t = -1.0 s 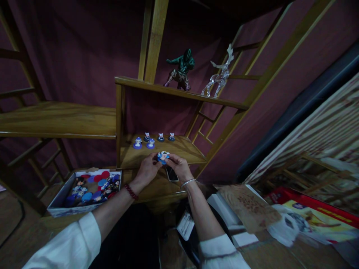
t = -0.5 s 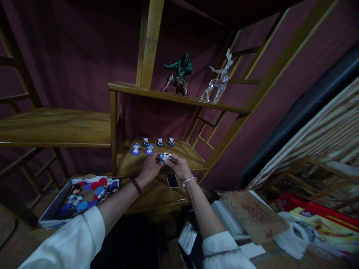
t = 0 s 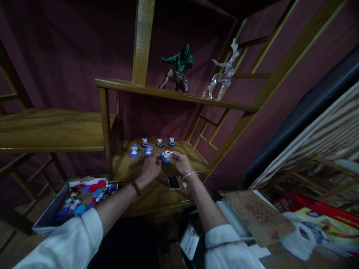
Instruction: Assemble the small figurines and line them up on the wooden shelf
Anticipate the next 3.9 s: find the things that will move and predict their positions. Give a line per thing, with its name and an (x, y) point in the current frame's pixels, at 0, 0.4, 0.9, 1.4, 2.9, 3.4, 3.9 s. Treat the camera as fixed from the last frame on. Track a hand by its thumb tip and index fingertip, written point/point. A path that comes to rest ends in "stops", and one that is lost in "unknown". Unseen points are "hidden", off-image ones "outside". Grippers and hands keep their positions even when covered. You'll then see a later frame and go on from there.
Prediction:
figurine with light blue base: (167, 156) (166, 153) (165, 151) (164, 150) hidden hidden (182, 143)
left hand: (160, 161)/(163, 157) (161, 163)/(166, 159) (164, 164)/(167, 160) (164, 163)/(166, 160) (187, 156)/(185, 154) (186, 153)/(184, 151) (187, 154)/(184, 149)

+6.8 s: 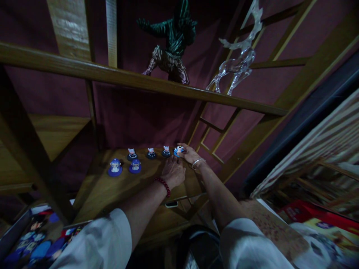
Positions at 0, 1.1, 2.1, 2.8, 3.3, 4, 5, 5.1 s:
left hand: (185, 168)/(180, 162) (185, 168)/(180, 162) (184, 171)/(181, 166) (172, 179)/(171, 174) stops
right hand: (177, 154)/(176, 145) (177, 152)/(176, 146) (179, 152)/(183, 142) (165, 149)/(164, 141) (165, 149)/(163, 147) (165, 149)/(164, 146) (165, 148)/(163, 140) (162, 147)/(160, 141)

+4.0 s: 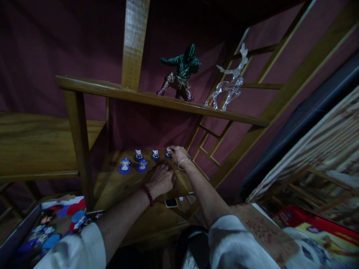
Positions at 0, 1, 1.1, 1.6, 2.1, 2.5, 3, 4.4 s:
right hand: (169, 152)/(167, 149) (168, 151)/(167, 144) (166, 149)/(164, 144) (155, 155)/(152, 150) (156, 154)/(152, 151) (156, 155)/(152, 151) (153, 150)/(150, 144) (138, 154)/(135, 151)

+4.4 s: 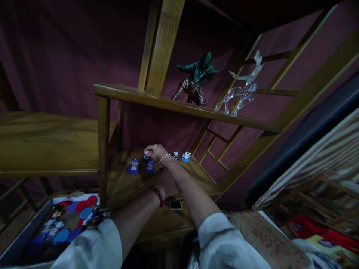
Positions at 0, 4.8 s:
right hand: (146, 155)/(143, 152) (80, 235)/(79, 232)

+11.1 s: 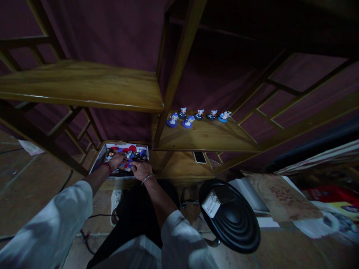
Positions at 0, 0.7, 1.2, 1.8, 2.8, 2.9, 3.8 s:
right hand: (133, 167)/(130, 164) (133, 170)/(125, 164) (140, 164)/(135, 162) (140, 167)/(137, 163) (138, 166)/(136, 162) (138, 165)/(135, 162) (142, 159)/(143, 152)

